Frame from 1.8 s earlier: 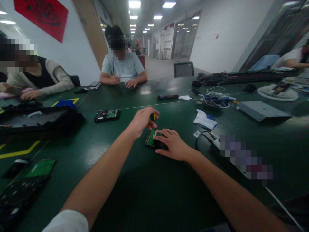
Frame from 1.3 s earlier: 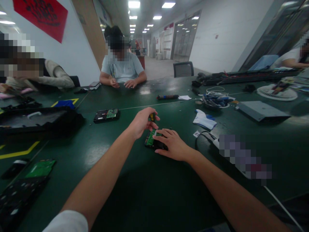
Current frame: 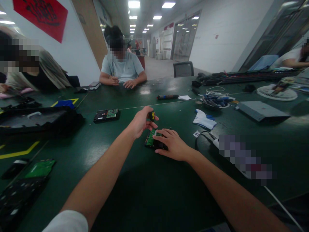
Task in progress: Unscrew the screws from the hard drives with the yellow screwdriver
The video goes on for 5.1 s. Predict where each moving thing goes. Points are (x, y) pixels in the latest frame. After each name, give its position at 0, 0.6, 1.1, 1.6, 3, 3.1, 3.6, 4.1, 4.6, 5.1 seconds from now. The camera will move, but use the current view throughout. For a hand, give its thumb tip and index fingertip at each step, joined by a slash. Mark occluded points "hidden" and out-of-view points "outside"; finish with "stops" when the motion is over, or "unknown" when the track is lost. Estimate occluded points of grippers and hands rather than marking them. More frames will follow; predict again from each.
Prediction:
yellow and black screwdriver: (152, 118) (151, 117) (153, 118) (150, 116) (150, 117) (149, 118) (152, 118) (154, 114) (152, 113) (152, 111)
left hand: (152, 109)/(155, 114) (153, 108)/(155, 113) (154, 110)/(156, 115) (151, 109)/(155, 112) (151, 109)/(154, 112) (151, 110)/(153, 113) (154, 110)/(155, 113) (157, 118)/(156, 110) (157, 116)/(155, 110) (156, 115)/(155, 109)
right hand: (156, 152)/(152, 137) (156, 152)/(152, 137) (156, 152)/(153, 137) (156, 152)/(153, 137) (156, 152)/(153, 137) (156, 152)/(153, 137) (156, 152)/(153, 137) (155, 152)/(153, 137) (176, 124)/(171, 123) (173, 128)/(170, 129)

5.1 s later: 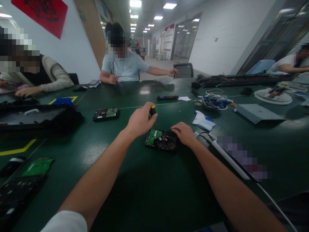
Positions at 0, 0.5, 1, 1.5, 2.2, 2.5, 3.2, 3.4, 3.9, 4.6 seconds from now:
yellow and black screwdriver: (153, 111) (155, 115) (156, 116) (150, 117) (149, 116) (149, 114) (148, 114) stops
left hand: (157, 115)/(156, 109) (159, 120)/(158, 115) (159, 121)/(158, 117) (152, 123)/(153, 119) (151, 121)/(151, 117) (152, 120)/(151, 115) (153, 119)/(150, 115) stops
right hand: (173, 129)/(170, 129) (172, 130)/(171, 132) (167, 130)/(165, 132) (154, 133)/(154, 135) (155, 129)/(154, 131) (168, 127)/(166, 129) (168, 128)/(167, 130) (168, 128)/(167, 130) (165, 130)/(163, 130) (161, 134)/(160, 134)

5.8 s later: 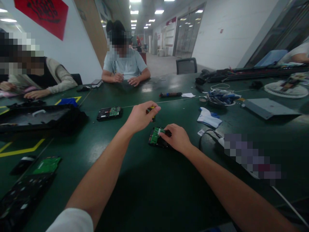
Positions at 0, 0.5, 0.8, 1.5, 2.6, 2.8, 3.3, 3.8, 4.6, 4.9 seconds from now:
right hand: (160, 133)/(164, 133) (159, 134)/(159, 135) (159, 136)/(158, 138) (158, 136)/(158, 137) (156, 147)/(156, 137) stops

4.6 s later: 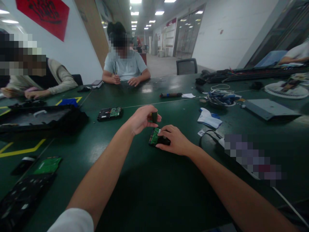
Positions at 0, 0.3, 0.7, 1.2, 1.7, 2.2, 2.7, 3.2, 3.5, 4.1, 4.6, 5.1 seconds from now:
left hand: (158, 110)/(157, 111) (155, 109)/(157, 112) (158, 110)/(160, 115) (156, 108)/(160, 115) (158, 108)/(159, 115) (156, 108)/(157, 117) (157, 109)/(157, 118) (157, 109)/(159, 118) (156, 109)/(159, 120) (156, 110)/(158, 119) (159, 111)/(161, 119) (155, 109)/(156, 114)

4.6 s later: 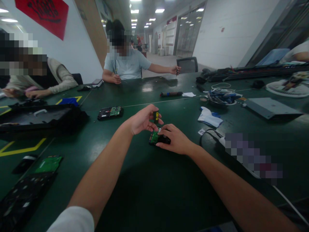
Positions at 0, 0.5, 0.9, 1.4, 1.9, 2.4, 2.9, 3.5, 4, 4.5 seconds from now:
left hand: (159, 110)/(161, 118) (156, 107)/(156, 112) (154, 107)/(157, 112) (155, 109)/(156, 113) (156, 107)/(155, 112) (156, 108)/(157, 112) stops

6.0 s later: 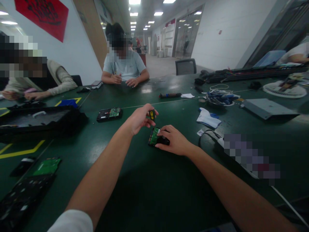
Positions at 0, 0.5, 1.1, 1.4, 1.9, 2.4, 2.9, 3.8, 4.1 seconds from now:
left hand: (153, 108)/(157, 114) (153, 109)/(157, 115) (154, 109)/(156, 115) (155, 111)/(158, 116) (156, 111)/(158, 115) (156, 110)/(159, 114) (155, 110)/(157, 117) (153, 111)/(156, 115) (159, 118)/(158, 114)

